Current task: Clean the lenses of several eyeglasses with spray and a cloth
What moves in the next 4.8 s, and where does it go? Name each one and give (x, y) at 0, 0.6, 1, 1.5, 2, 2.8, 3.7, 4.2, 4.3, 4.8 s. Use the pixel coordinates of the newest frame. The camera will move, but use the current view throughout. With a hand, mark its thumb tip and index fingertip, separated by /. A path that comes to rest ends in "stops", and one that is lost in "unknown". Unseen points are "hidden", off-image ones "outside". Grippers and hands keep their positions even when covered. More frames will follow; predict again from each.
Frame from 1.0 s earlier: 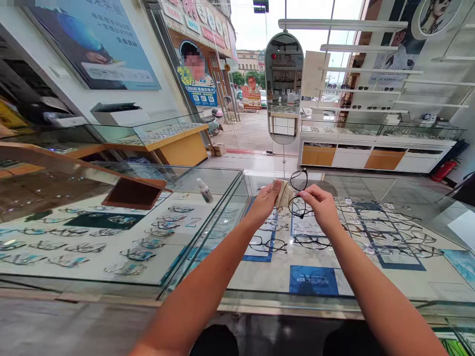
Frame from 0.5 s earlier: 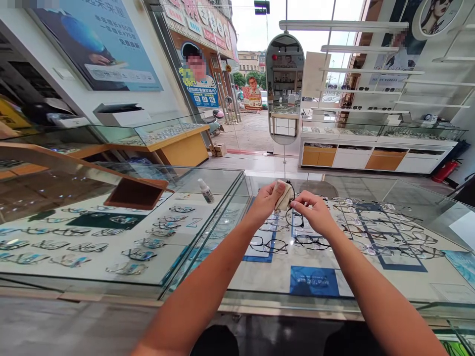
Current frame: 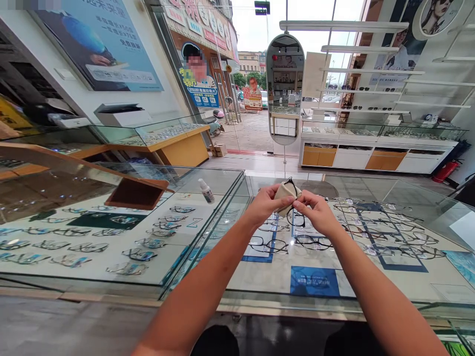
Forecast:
black round-framed eyeglasses: (294, 203) (294, 202) (295, 206) (296, 205) (293, 211) (303, 196) (300, 200) (311, 213) stops
beige cleaning cloth: (284, 197) (287, 197) (285, 199) (288, 196) (284, 199) hidden (236, 207) stops
left hand: (297, 200)/(293, 195) (292, 190)/(296, 191) (300, 200)/(294, 196) (295, 196)/(298, 188) (290, 184)/(291, 198) (247, 188)/(245, 185) (290, 198)/(285, 186) (306, 219)/(297, 190) (307, 220)/(298, 190) (306, 220)/(289, 199)
right hand: (291, 200)/(300, 210) (291, 204)/(295, 210) (293, 207)/(292, 214) (294, 204)/(293, 210) (290, 209)/(288, 214) (306, 192)/(303, 195) (299, 198)/(301, 205) (310, 213)/(314, 217) (310, 215)/(315, 219) (318, 198)/(315, 214)

